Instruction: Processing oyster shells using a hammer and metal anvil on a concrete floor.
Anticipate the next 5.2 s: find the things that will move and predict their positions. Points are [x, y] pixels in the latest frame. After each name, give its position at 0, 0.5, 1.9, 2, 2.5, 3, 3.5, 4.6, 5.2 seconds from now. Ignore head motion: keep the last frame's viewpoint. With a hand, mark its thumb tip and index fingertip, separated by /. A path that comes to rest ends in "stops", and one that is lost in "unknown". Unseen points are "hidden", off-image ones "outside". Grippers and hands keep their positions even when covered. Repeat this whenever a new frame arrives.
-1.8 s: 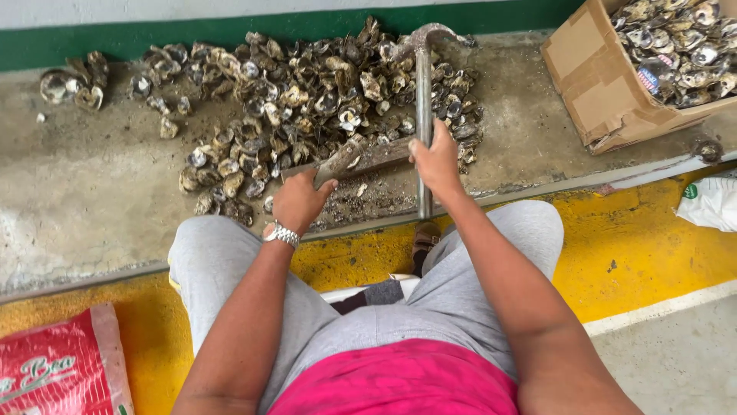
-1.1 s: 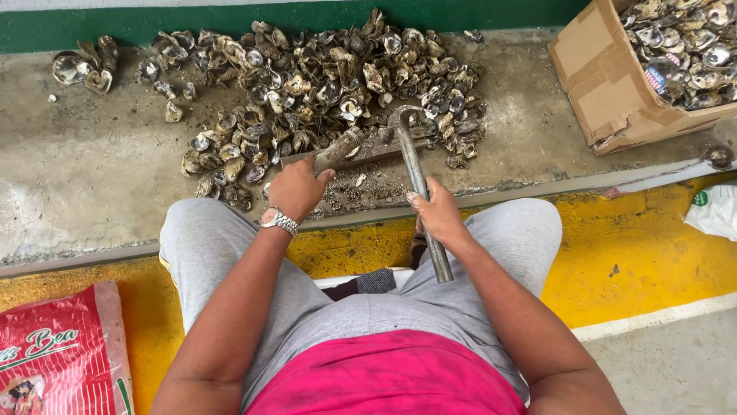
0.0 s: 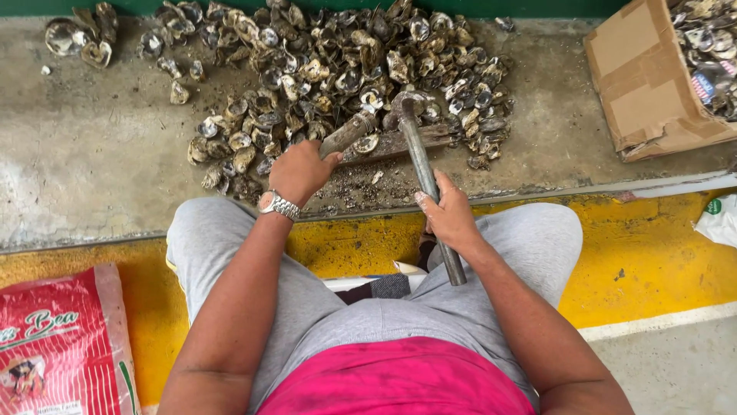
metal claw hammer: [424, 171] [412, 153] [403, 166] [405, 155] [390, 166] [425, 135] [420, 131] [412, 136] [412, 136]
wire-wrapped wooden punch stick: [340, 139] [342, 139] [343, 142] [344, 143] [339, 143] [341, 154] [314, 121] [291, 100] [287, 94]
oyster shell: [366, 143] [366, 143] [366, 143] [366, 143] [366, 143] [366, 143] hidden [426, 112] hidden
left hand: [343, 158]/[320, 160] [344, 156]/[321, 161] [347, 162]/[330, 162] [346, 164]/[325, 163] [342, 159]/[323, 158] [343, 173]/[326, 164] [321, 140]/[307, 136] [301, 124]/[297, 130] [298, 116]/[291, 117]
right hand: [418, 196]/[425, 169] [415, 197]/[429, 146] [406, 210]/[413, 167] [406, 202]/[418, 155] [406, 195]/[418, 148] [423, 131]/[416, 128] [410, 133]/[420, 129] [419, 114]/[409, 112] [361, 149]/[352, 138]

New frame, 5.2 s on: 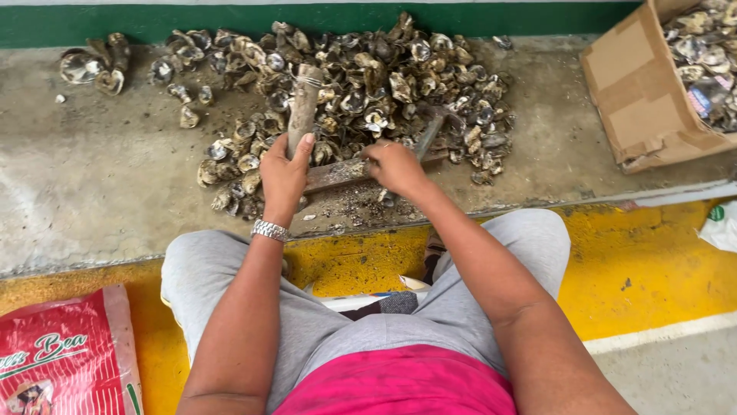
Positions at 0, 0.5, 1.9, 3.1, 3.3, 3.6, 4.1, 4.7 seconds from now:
metal claw hammer: [423, 145] [423, 145] [423, 145] [406, 171] [396, 184] [389, 185] [389, 186] [388, 194]
wire-wrapped wooden punch stick: [301, 115] [266, 106] [332, 153] [339, 170] [338, 170] [339, 174] stops
oyster shell: hidden [365, 110] [361, 174] stops
left hand: [311, 136]/[304, 137] [277, 129]/[277, 131] [335, 174]/[311, 160] [343, 189]/[322, 177] [344, 190]/[329, 185] [343, 192]/[328, 185] [347, 189]/[326, 185] [347, 191]/[332, 193]
right hand: [371, 166]/[363, 156] [376, 116]/[369, 102] [389, 158]/[397, 148] [415, 214]/[426, 172] [411, 219]/[414, 177] [403, 215]/[405, 173] stops

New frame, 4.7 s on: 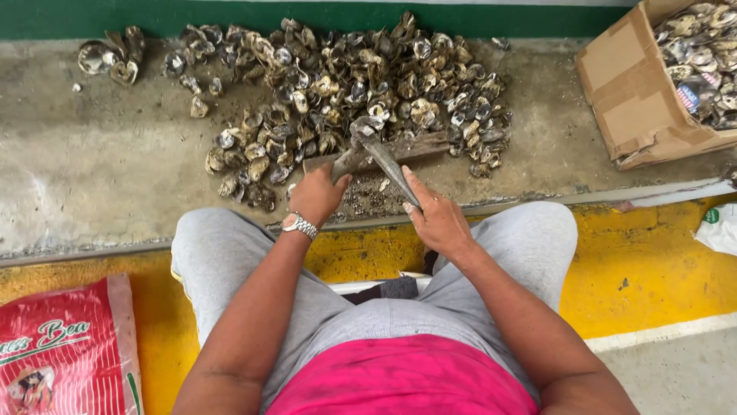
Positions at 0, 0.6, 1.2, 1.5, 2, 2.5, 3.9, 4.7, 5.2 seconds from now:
metal claw hammer: [394, 173] [432, 129] [421, 128] stops
wire-wrapped wooden punch stick: [343, 165] [352, 155] [349, 145] [360, 153] [369, 154] [366, 146] [263, 86] [259, 86] [293, 101]
oyster shell: [368, 153] [368, 153] [385, 129] [392, 134] [397, 127] [398, 128] hidden hidden hidden
left hand: [349, 177]/[334, 180] [353, 173]/[331, 161] [350, 166]/[334, 161] [361, 172]/[340, 165] [367, 174]/[347, 159] [365, 168]/[347, 157] [270, 111]/[265, 116] [267, 104]/[258, 108] [296, 121]/[284, 119]
right hand: [407, 202]/[410, 162] [426, 131]/[424, 129] [391, 136]/[396, 119] [383, 144]/[386, 137] [395, 149]/[399, 124] [395, 144]/[396, 127] [346, 127]/[343, 121] [287, 91]/[290, 78] [365, 132]/[366, 126]

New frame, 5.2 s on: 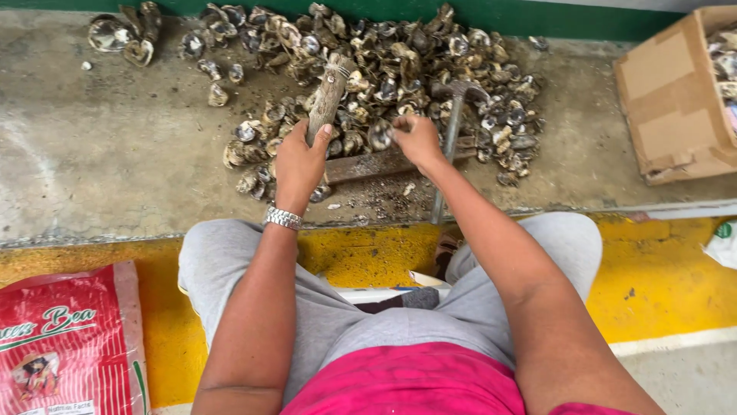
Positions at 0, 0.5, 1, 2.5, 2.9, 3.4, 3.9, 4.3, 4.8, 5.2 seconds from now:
metal claw hammer: [450, 138] [450, 138] [448, 132] [451, 162] [439, 175] [452, 171] [443, 174] [443, 180] [455, 173] [450, 176]
wire-wrapped wooden punch stick: [325, 104] [361, 139] [374, 147] [382, 148] [379, 153] [384, 149] [387, 148] [384, 150] stops
oyster shell: [381, 134] [422, 169] [446, 175] stops
left hand: [328, 126]/[313, 122] [360, 157]/[343, 153] [373, 165]/[353, 157] [380, 167]/[358, 165] [381, 169]/[360, 166] [382, 167]/[362, 166] [384, 165]/[365, 157] [383, 167]/[361, 165] [381, 169]/[362, 163] [380, 170]/[358, 170]
right hand: [392, 133]/[393, 126] [403, 147]/[394, 133] [439, 154]/[453, 141] [453, 214]/[471, 174] [445, 218]/[453, 177] [456, 216]/[478, 180] [450, 217]/[468, 181] [449, 221]/[466, 182] [455, 218]/[479, 183] [454, 218]/[475, 183]

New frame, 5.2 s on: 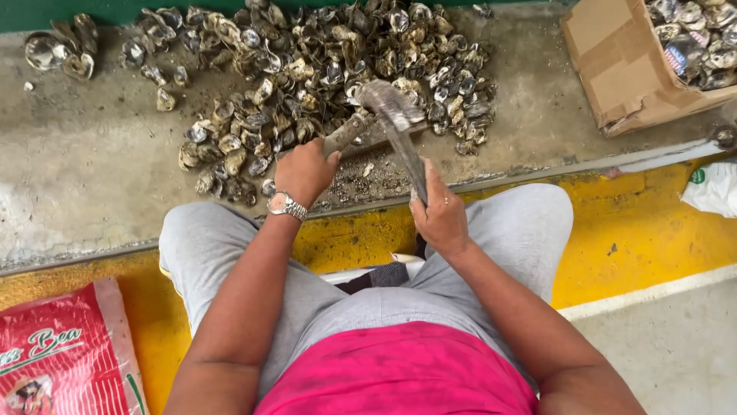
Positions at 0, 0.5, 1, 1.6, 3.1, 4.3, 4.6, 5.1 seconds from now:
metal claw hammer: [407, 152] [396, 156] [414, 120] [407, 118] [402, 121] stops
wire-wrapped wooden punch stick: [340, 138] [335, 138] [336, 140] [318, 119] [296, 96] [219, 65] [236, 77] [301, 118]
oyster shell: [358, 141] [358, 141] [358, 141] [358, 141] [471, 65] hidden hidden hidden
white oyster shell: hidden hidden hidden hidden hidden [275, 55] [310, 69] [343, 128]
left hand: [340, 155]/[320, 158] [336, 153]/[319, 158] [335, 157]/[318, 146] [317, 140]/[316, 140] [302, 120]/[283, 110] [230, 91]/[220, 90] [246, 101]/[234, 98] [302, 140]/[290, 135]
right hand: [415, 193]/[430, 156] [409, 192]/[417, 156] [406, 131]/[407, 120] [400, 137]/[420, 108] [441, 90]/[438, 75] [287, 69]/[281, 54] [340, 83]/[329, 78] [351, 148]/[345, 133]

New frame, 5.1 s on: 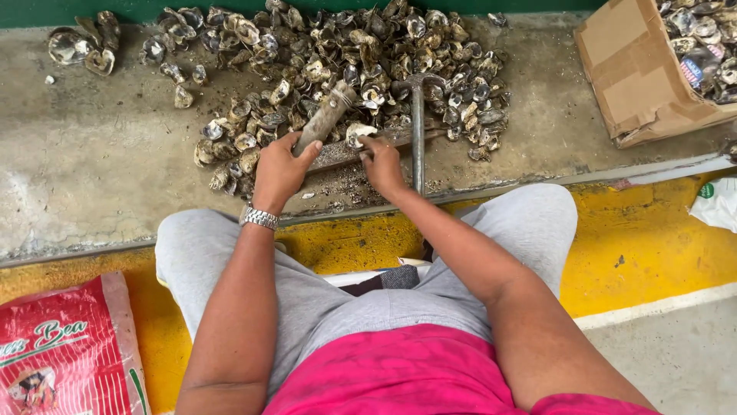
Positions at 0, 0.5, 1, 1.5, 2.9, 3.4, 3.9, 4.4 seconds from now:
metal claw hammer: [418, 127] [414, 131] [397, 142] [391, 172] [421, 124] [412, 127] stops
wire-wrapped wooden punch stick: [320, 123] [328, 153] [328, 156] [328, 156] [329, 152] [341, 153] [350, 154] [355, 149]
white oyster shell: [360, 134] [357, 143] [357, 143] [357, 143] [361, 138] [382, 127] [391, 137] [399, 130]
left hand: [320, 145]/[308, 140] [329, 173]/[312, 177] [330, 172]/[310, 165] [332, 171]/[315, 171] [328, 177]/[313, 166] [335, 175]/[324, 151] stops
right hand: [366, 155]/[361, 140] [406, 150]/[407, 148] [414, 185]/[423, 148] [411, 209]/[417, 175] [411, 139]/[410, 144] [410, 144]/[420, 140] [405, 143]/[399, 135] [408, 136]/[405, 127]

